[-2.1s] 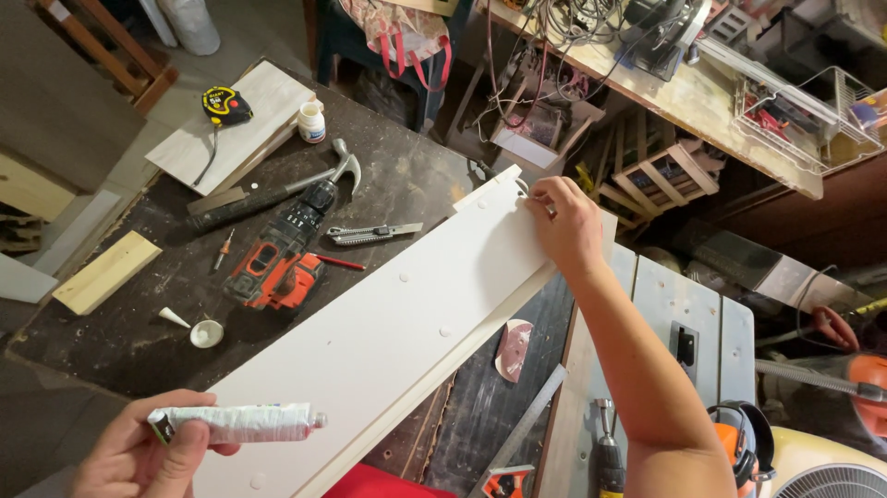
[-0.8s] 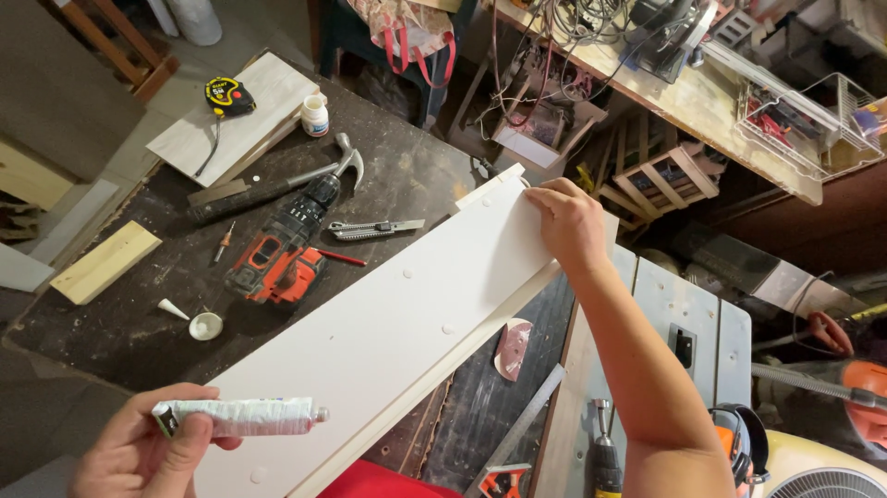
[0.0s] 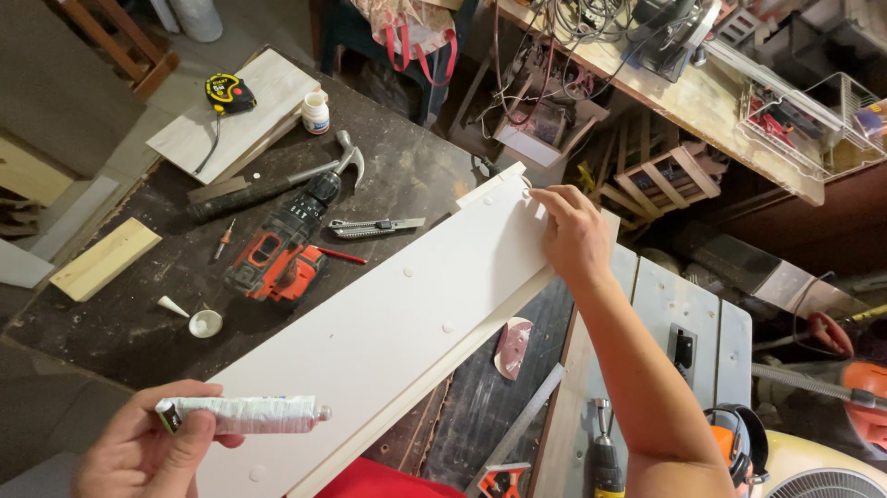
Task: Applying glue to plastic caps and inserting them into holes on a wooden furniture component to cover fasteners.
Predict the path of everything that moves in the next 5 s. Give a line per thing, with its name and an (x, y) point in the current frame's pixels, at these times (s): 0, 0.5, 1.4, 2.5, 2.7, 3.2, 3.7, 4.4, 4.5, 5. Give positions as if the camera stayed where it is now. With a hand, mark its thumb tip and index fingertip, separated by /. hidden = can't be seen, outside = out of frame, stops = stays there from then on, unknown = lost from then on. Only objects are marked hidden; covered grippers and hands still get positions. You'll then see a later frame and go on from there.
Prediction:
glue tube: (241, 414) (239, 415) (16, 353) hidden hidden hidden hidden hidden hidden hidden
small white plastic cap: (527, 195) (535, 220) stops
left hand: (206, 413)/(207, 392) (203, 414)/(205, 393) (25, 385)/(10, 369) (211, 301)/(212, 285) (365, 309)/(381, 285) (509, 207)/(528, 179) (514, 204)/(534, 189) (510, 210)/(539, 171) (511, 211)/(539, 172) (511, 209)/(545, 176)
right hand: (558, 203)/(532, 194) (561, 211)/(531, 185) (552, 340)/(561, 354) (497, 370)/(510, 369) (498, 363)/(508, 368) (492, 359)/(502, 363) stops

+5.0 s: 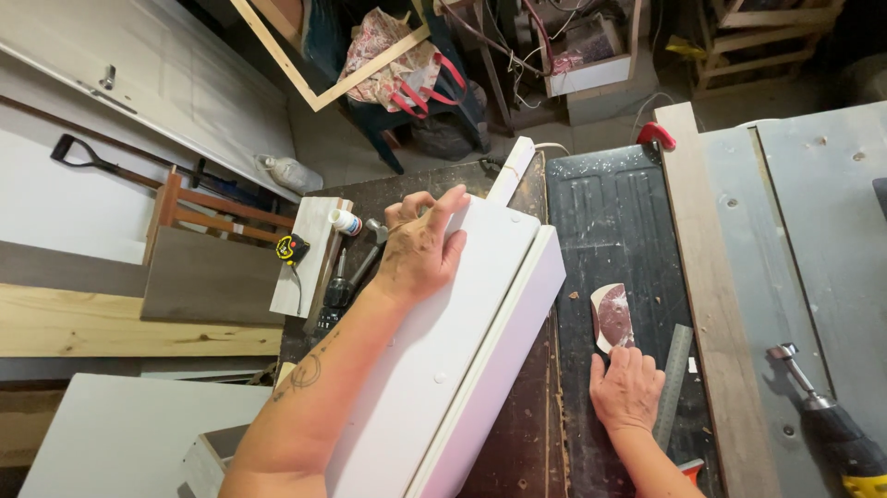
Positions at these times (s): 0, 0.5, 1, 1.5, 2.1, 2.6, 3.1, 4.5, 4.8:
left hand: (460, 235)/(461, 190) (458, 237)/(452, 189) (461, 239)/(459, 192) (469, 242)/(452, 180) (465, 242)/(456, 196) (463, 243)/(471, 201) (294, 440)/(217, 399) outside outside
right hand: (597, 358)/(614, 363) (597, 359)/(614, 367) (596, 359)/(614, 365) (597, 358)/(614, 367) (597, 360)/(614, 368) (599, 359)/(617, 363) (606, 356)/(615, 361) (431, 432)/(440, 404) (423, 442)/(435, 401)

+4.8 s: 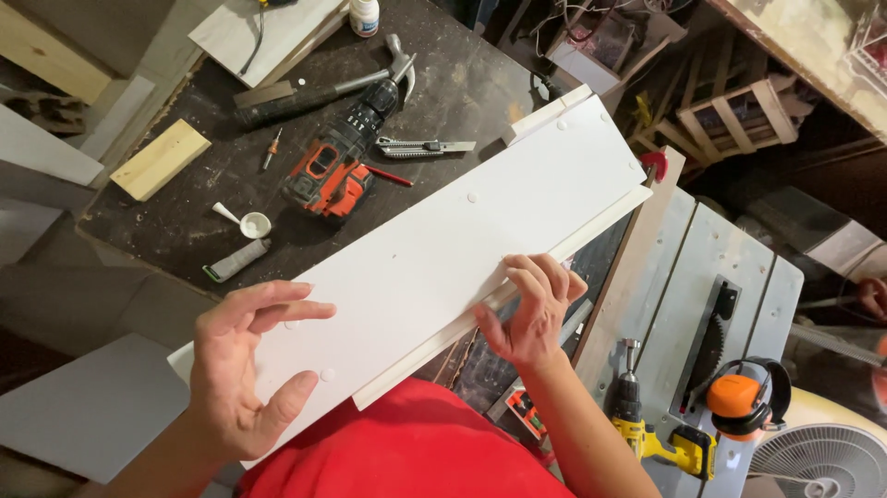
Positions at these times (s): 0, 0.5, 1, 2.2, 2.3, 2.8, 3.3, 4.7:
right hand: (481, 305)/(508, 275) (499, 334)/(549, 268) (489, 331)/(542, 257) (483, 370)/(524, 292) (480, 365)/(522, 289) (474, 357)/(520, 282) (518, 358)/(552, 281) (575, 310)/(590, 289)

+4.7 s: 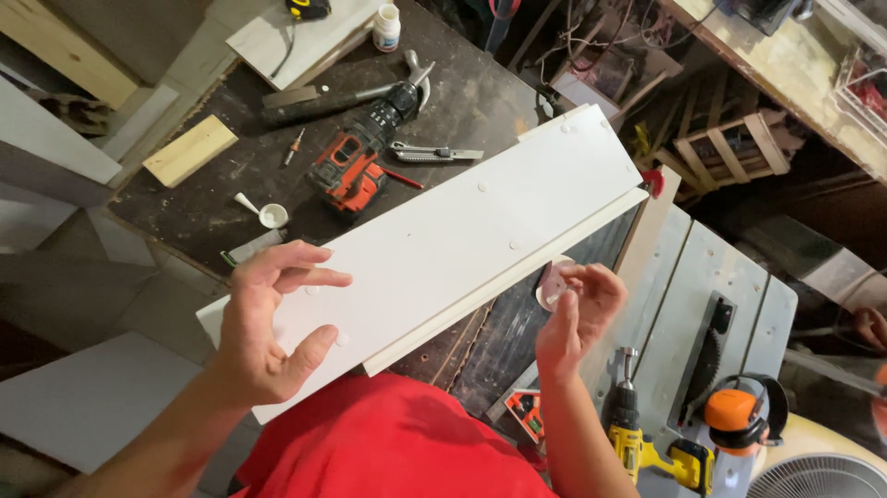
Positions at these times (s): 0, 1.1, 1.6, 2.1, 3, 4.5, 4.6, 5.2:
left hand: (330, 331)/(302, 260) (314, 312)/(258, 232) (309, 316)/(258, 234) (225, 332)/(170, 267) (328, 368)/(307, 294) (336, 442)/(330, 374) (336, 439)/(330, 375) (346, 439)/(342, 359)
right hand: (575, 293)/(590, 275) (503, 204)/(485, 190) (517, 203)/(500, 181) (552, 266)/(562, 267) (557, 306)/(571, 305) (547, 324)/(562, 318) stops

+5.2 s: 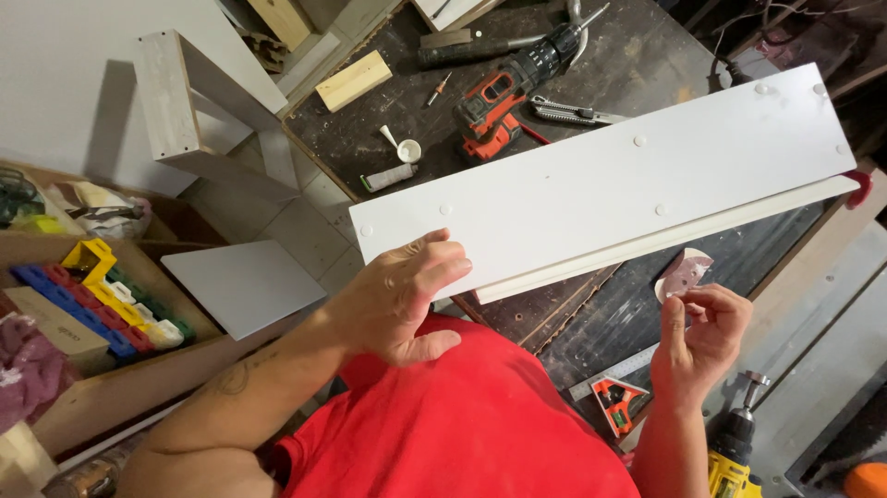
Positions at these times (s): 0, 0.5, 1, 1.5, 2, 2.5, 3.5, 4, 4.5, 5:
small white plastic cap: (464, 263) (464, 263) (464, 263) (464, 263) (464, 263) (464, 263) (470, 260) (467, 263) (470, 263) (470, 282)
left hand: (457, 340)/(468, 267) (458, 337)/(464, 270) (452, 333)/(457, 261) (424, 315)/(424, 234) (326, 264)/(317, 184) (340, 283)/(380, 225) (358, 310)/(391, 230) (400, 331)/(417, 242) (410, 330)/(424, 247) (409, 332)/(424, 251)
right hand: (676, 298)/(694, 299) (675, 295)/(692, 295) (670, 297)/(688, 296) (670, 296)/(686, 295) (674, 299)/(692, 296) (560, 310)/(561, 307) (469, 258)/(471, 270) (466, 275)/(478, 271) (470, 283)/(463, 255) (465, 292)/(466, 273)

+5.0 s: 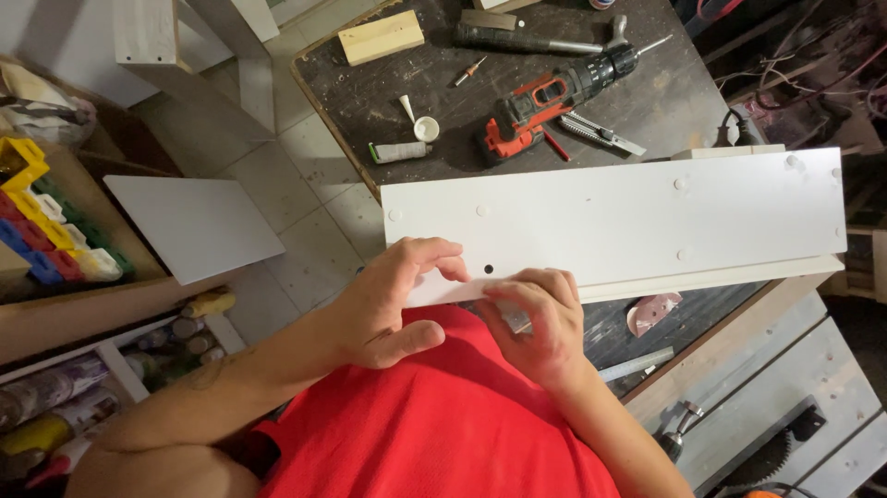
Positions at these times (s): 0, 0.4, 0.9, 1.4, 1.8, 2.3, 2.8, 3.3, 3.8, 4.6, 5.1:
small white plastic cap: (486, 289) (513, 287) (515, 291) (504, 275) (489, 270) (485, 267) (498, 273) (495, 274) (490, 270) hidden hidden
left hand: (438, 340)/(461, 255) (463, 390)/(495, 291) (483, 394)/(514, 300) (450, 360)/(477, 258) (443, 346)/(470, 254) (446, 359)/(477, 263) (451, 372)/(498, 281) (454, 365)/(491, 269) (463, 366)/(492, 268) (467, 366)/(495, 262) (463, 373)/(490, 265)
right hand: (482, 299)/(493, 283) (525, 288)/(578, 276) (520, 292)/(567, 274) (506, 281)/(531, 285) (507, 272)/(508, 288) (506, 274)/(517, 296) (522, 278)/(530, 324) (508, 282)/(523, 322) (498, 282)/(518, 314) (490, 292)/(493, 289) (488, 292)/(491, 281)

